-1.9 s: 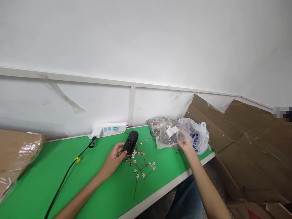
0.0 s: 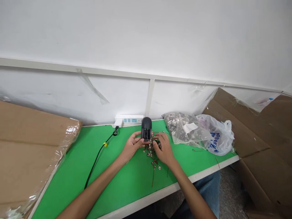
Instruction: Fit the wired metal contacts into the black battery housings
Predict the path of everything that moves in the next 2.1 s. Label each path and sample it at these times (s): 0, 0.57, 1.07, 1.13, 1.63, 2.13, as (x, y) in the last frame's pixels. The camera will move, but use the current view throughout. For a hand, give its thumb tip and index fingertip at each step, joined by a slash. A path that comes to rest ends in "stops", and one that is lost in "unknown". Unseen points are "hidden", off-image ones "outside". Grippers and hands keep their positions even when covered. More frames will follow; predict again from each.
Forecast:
handful of wired metal contacts: (156, 148) (155, 161) stops
left hand: (145, 140)/(143, 134) (146, 141)/(145, 133) (146, 144)/(145, 135) stops
right hand: (155, 142)/(153, 140) (150, 141)/(150, 139) (150, 145)/(151, 141) stops

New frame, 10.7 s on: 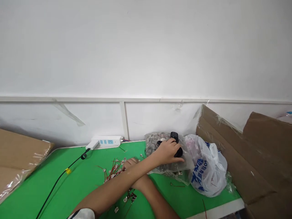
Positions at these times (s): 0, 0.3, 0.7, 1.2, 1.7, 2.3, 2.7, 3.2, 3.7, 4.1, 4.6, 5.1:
black battery housing: hidden (164, 142) (119, 148) (105, 153) (106, 154) (106, 155) (102, 151) (107, 150) (123, 159) (130, 165) (129, 165) (130, 168)
metal contact with red wire: hidden hidden hidden hidden hidden hidden hidden (129, 172) (136, 158) (134, 161) (132, 163) (132, 165)
right hand: (123, 174)/(124, 174) (125, 174)/(122, 171) (123, 175)/(120, 176) (126, 168)/(123, 168) (130, 163)/(129, 162) (127, 166)/(131, 161) (131, 165)/(130, 165) (126, 171)/(127, 171) (137, 155)/(140, 152) (134, 158)/(137, 153) (134, 158)/(136, 154) (132, 160)/(134, 156)

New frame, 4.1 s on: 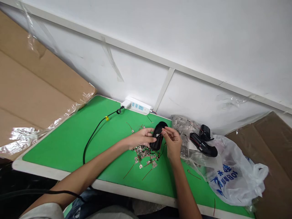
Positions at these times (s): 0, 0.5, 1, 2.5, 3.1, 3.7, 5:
metal contact with red wire: (162, 134) (161, 135) (161, 137) (154, 136) (154, 136) (153, 136) (153, 143)
left hand: (158, 140)/(160, 133) (157, 140)/(160, 134) (158, 142)/(160, 137) (153, 136)/(153, 131) (152, 137)/(153, 132) (153, 135)/(153, 132) (152, 137)/(156, 129)
right hand: (164, 132)/(166, 128) (164, 132)/(166, 129) (163, 133)/(164, 130) (156, 136)/(156, 132) (156, 137)/(154, 134) (155, 136)/(154, 134) (155, 142)/(162, 128)

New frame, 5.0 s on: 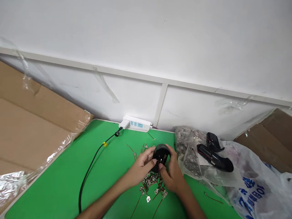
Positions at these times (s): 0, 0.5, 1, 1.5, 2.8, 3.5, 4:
black battery housing: (160, 157) (161, 159) (161, 159) (161, 158) (166, 164) stops
metal contact with red wire: (160, 166) (160, 168) (159, 168) (158, 170) (162, 176) stops
left hand: (158, 160)/(161, 148) (157, 165)/(161, 147) (156, 163)/(160, 148) (157, 165)/(160, 149) (161, 172)/(163, 156) (161, 176)/(165, 159) (161, 173)/(165, 159)
right hand: (162, 164)/(167, 146) (161, 167)/(164, 148) (160, 166)/(163, 149) (160, 167)/(159, 153) (161, 173)/(161, 157) (162, 175)/(162, 158) (162, 175)/(163, 158)

